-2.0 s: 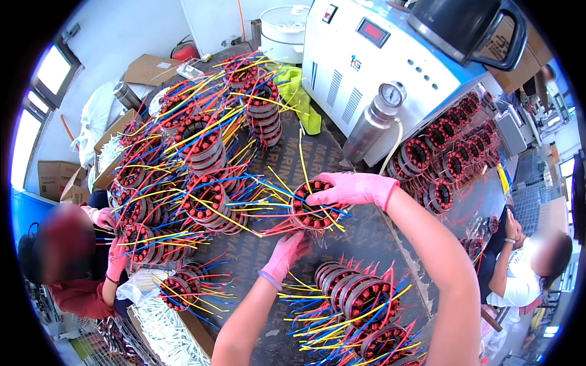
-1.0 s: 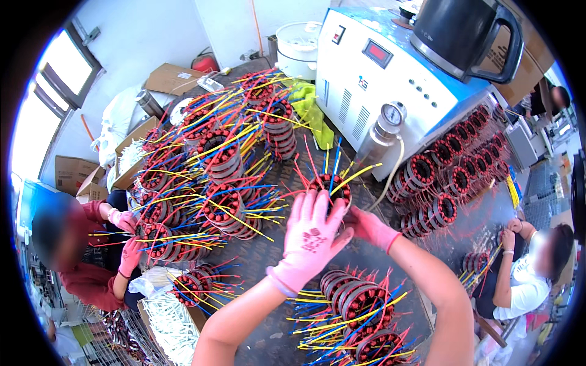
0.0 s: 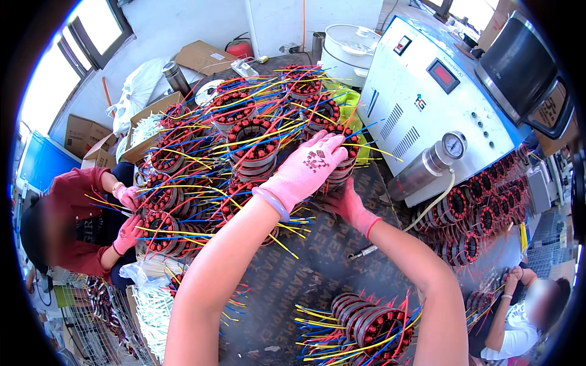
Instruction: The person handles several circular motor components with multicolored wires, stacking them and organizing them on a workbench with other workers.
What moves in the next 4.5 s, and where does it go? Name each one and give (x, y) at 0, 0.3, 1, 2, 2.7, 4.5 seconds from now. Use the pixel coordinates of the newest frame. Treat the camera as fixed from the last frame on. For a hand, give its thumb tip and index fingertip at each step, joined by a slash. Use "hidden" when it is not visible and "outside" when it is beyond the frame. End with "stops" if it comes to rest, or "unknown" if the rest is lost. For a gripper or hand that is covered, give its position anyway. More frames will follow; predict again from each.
short stack of wired stators: (178, 286) (178, 286) (178, 286) (178, 286) (178, 286) (198, 280)
left hand: (333, 163)/(343, 151) (355, 332)/(373, 305) (382, 324)/(365, 301) (375, 324)/(365, 305) (379, 339)/(352, 299) outside
right hand: (350, 174)/(333, 181) (354, 251)/(339, 266) (412, 310)/(414, 297) (399, 328)/(392, 312) (420, 323)/(416, 304) (203, 260)/(211, 250)

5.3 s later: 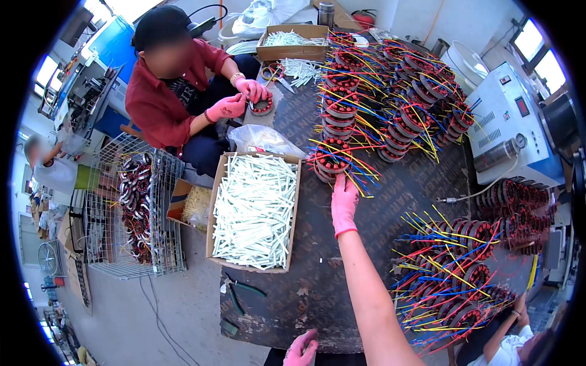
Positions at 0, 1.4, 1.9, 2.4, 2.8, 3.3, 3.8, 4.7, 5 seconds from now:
metal gas torch with hose: (395, 319) (395, 319) (395, 319) (349, 347) outside outside outside outside outside
green-handled pliers: hidden (414, 326) (414, 326) (414, 326) (364, 344) (247, 272) stops
left hand: (314, 344)/(311, 330) (271, 357)/(272, 345) (294, 363)/(298, 352) (345, 338)/(350, 338) (309, 362)/(320, 359) (285, 365)/(295, 365) outside outside outside
right hand: (341, 172)/(338, 172) (339, 340)/(343, 334) (385, 314)/(398, 310) (405, 333)/(421, 319) (365, 354)/(374, 337) (266, 303)/(263, 295) (259, 312)/(254, 303) (273, 304)/(278, 279) (306, 280)/(318, 260)

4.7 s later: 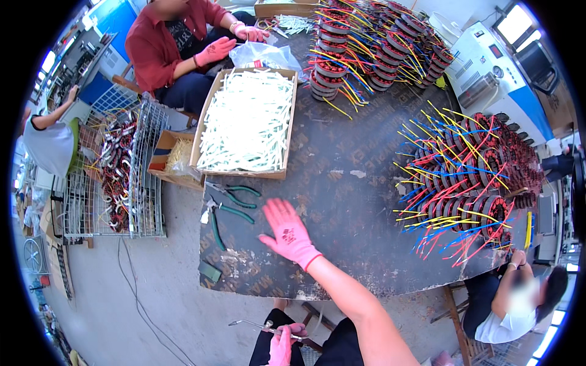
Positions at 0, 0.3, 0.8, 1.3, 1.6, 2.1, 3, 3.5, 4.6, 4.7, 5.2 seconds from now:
metal gas torch with hose: (273, 330) (273, 331) (276, 325) (273, 321) (265, 317) (268, 320) (272, 320) (296, 327) (285, 328) stops
left hand: (284, 325)/(297, 325) (290, 329)/(302, 328) (304, 332)/(306, 326) (301, 329)/(305, 325) (294, 330)/(297, 325) (292, 328)/(297, 331) (291, 321)/(301, 327) (314, 326)/(321, 332) (305, 328)/(314, 334) stops
right hand: (261, 237)/(267, 204) (300, 203)/(312, 178) (334, 186)/(357, 170) (373, 155)/(400, 156) (375, 208)/(402, 210) (338, 197)/(363, 183) (379, 238)/(402, 226) (380, 235)/(400, 223) (291, 291)/(292, 265) (333, 281)/(339, 257) (317, 303)/(316, 281)

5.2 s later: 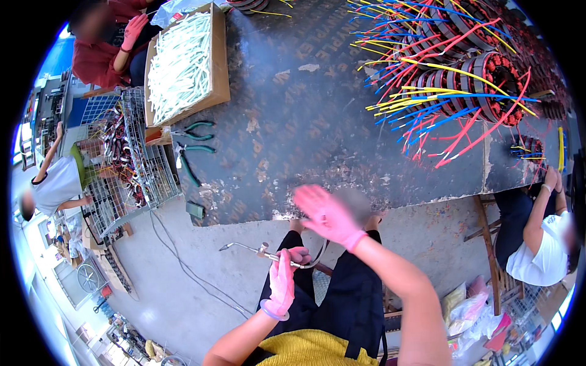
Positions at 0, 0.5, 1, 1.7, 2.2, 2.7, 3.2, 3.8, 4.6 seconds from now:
metal gas torch with hose: (269, 255) (271, 258) (288, 247) (333, 238) (357, 235) (361, 229) (372, 229) (380, 222) (374, 227)
left hand: (283, 251)/(297, 260) (283, 253)/(299, 262) (301, 246)/(313, 256) (346, 237)/(352, 248) (370, 233)/(375, 244) (376, 228)/(381, 240) (383, 227)/(393, 235) (393, 222)/(400, 226) (388, 244)/(395, 235)
right hand: (304, 223)/(295, 197) (328, 219)/(325, 189) (362, 185)/(366, 151) (453, 157)/(458, 131) (454, 137)/(457, 110) (429, 125)/(430, 98) (425, 77)/(425, 56) (469, 86)/(484, 77) (482, 131)/(486, 110)

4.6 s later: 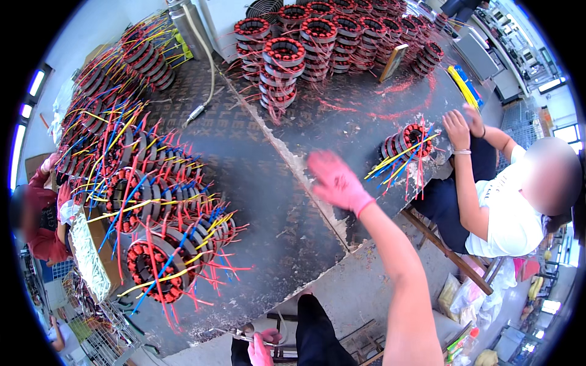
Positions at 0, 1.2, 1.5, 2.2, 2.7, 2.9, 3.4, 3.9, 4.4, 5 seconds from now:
metal gas torch with hose: (245, 338) (247, 336) (244, 339) (249, 333) (244, 333) (242, 333) (243, 335) (245, 337) (249, 343) (228, 314)
left hand: (267, 344)/(271, 334) (258, 334)/(273, 333) (261, 337)/(271, 334) (260, 330)/(277, 328) (256, 329)/(275, 329) (254, 330)/(273, 333) (259, 329)/(275, 333) (253, 332)/(267, 338) (251, 341)/(266, 347) (246, 328)/(232, 312)
right hand: (314, 190)/(307, 163) (297, 133)/(301, 112) (292, 188)/(291, 162) (248, 167)/(242, 146) (300, 123)/(302, 105) (285, 131)/(288, 113) (321, 155)/(350, 145) (307, 141)/(330, 121) (339, 183)/(362, 166) (245, 334)/(241, 325)

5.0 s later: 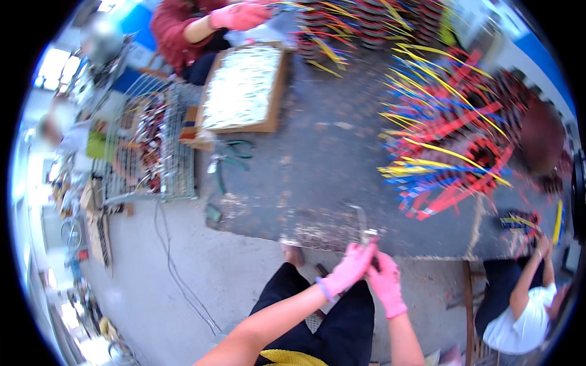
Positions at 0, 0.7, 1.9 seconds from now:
green-handled pliers: (235, 148) (235, 148) (244, 204)
left hand: (374, 260)/(374, 238) (200, 260)/(211, 263) (115, 292)/(105, 302)
right hand: (367, 264)/(369, 255) (245, 202)/(260, 181) (257, 202)/(254, 205)

